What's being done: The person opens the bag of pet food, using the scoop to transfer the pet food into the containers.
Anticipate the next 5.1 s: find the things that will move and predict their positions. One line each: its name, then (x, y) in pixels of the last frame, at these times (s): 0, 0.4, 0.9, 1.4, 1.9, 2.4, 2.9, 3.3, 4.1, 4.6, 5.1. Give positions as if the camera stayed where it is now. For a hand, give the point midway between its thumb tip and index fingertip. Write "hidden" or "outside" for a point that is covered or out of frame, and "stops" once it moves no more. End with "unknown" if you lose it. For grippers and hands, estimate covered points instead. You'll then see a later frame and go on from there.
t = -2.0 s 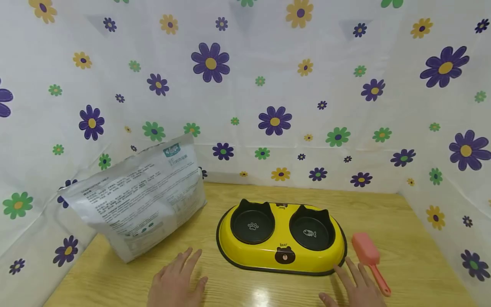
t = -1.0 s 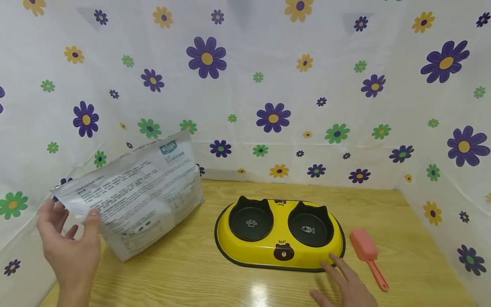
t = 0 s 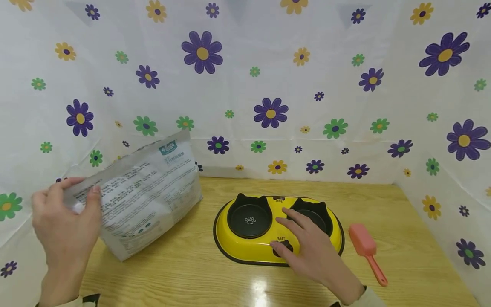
teal and white pet food bag: (138, 195) (145, 201) (157, 207) (166, 212) (171, 216) (172, 220) stops
left hand: (90, 182) (99, 192) (116, 207) (140, 227) (189, 238) (197, 235) (196, 241) (203, 239) (196, 242) (201, 240) (190, 232)
right hand: (265, 227) (236, 206) (213, 191) (197, 190) (213, 194) (212, 205) (210, 211) (213, 212) (203, 234) (208, 234) (205, 226)

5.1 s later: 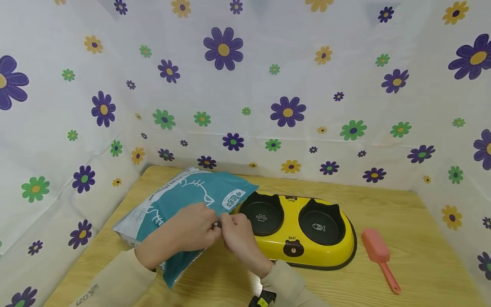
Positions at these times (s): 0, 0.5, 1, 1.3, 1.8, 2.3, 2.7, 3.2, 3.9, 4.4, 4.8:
left hand: (205, 226) (199, 222) (206, 226) (207, 226) (205, 225) (199, 222) (192, 213) (184, 207) (188, 211) (190, 215) (189, 215)
right hand: (220, 220) (219, 223) (223, 228) (220, 227) (227, 232) (229, 238) (233, 241) (233, 245) (230, 235) (232, 226) (234, 226)

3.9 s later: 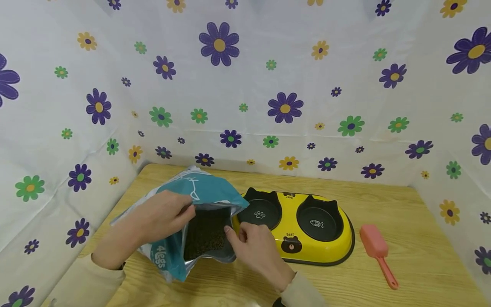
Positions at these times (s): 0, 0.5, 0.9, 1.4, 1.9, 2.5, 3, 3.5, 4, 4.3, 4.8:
left hand: (185, 209) (187, 213) (186, 213) (196, 215) (206, 215) (206, 214) (205, 214) (204, 213) (202, 214) (198, 210) (191, 202)
right hand: (228, 232) (229, 223) (232, 223) (231, 224) (234, 225) (266, 223) (343, 230) (360, 251) (364, 259) stops

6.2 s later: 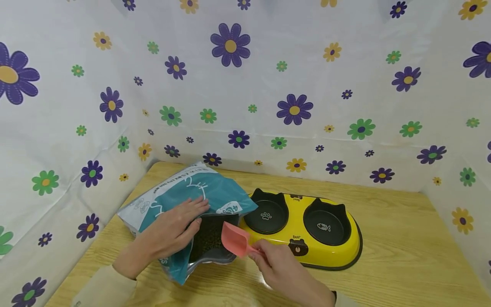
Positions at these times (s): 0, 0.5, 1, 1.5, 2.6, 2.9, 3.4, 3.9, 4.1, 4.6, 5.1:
pink plastic scoop: (240, 243) (229, 234) (224, 237) (223, 242) (227, 237) (227, 234) (216, 225) (230, 235) (238, 234) (280, 222) (286, 216)
right hand: (242, 251) (229, 244) (226, 247) (221, 244) (233, 241) (232, 238) (225, 231) (236, 240) (244, 238) (282, 229) (288, 221)

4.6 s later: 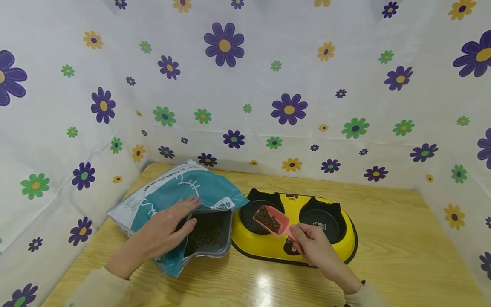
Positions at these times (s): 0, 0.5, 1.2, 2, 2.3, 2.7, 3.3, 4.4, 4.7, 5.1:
pink plastic scoop: (275, 223) (282, 215) (277, 213) (277, 213) (278, 213) (278, 212) (275, 210) (221, 235) (217, 233) (216, 226)
right hand: (279, 228) (284, 221) (277, 216) (276, 217) (276, 219) (277, 220) (277, 217) (225, 241) (220, 239) (221, 231)

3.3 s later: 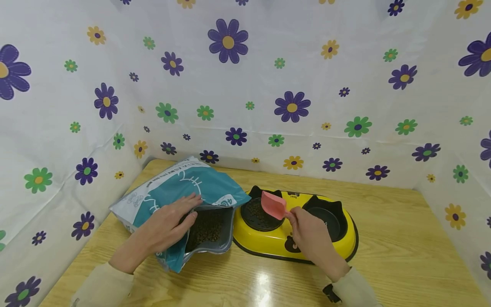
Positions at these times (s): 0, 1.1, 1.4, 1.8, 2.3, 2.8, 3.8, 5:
pink plastic scoop: (277, 208) (222, 232) (219, 229) (218, 223) (218, 225) (217, 233) (222, 233) (279, 211)
right hand: (278, 215) (226, 237) (222, 235) (222, 228) (218, 232) (217, 234) (228, 232) (279, 215)

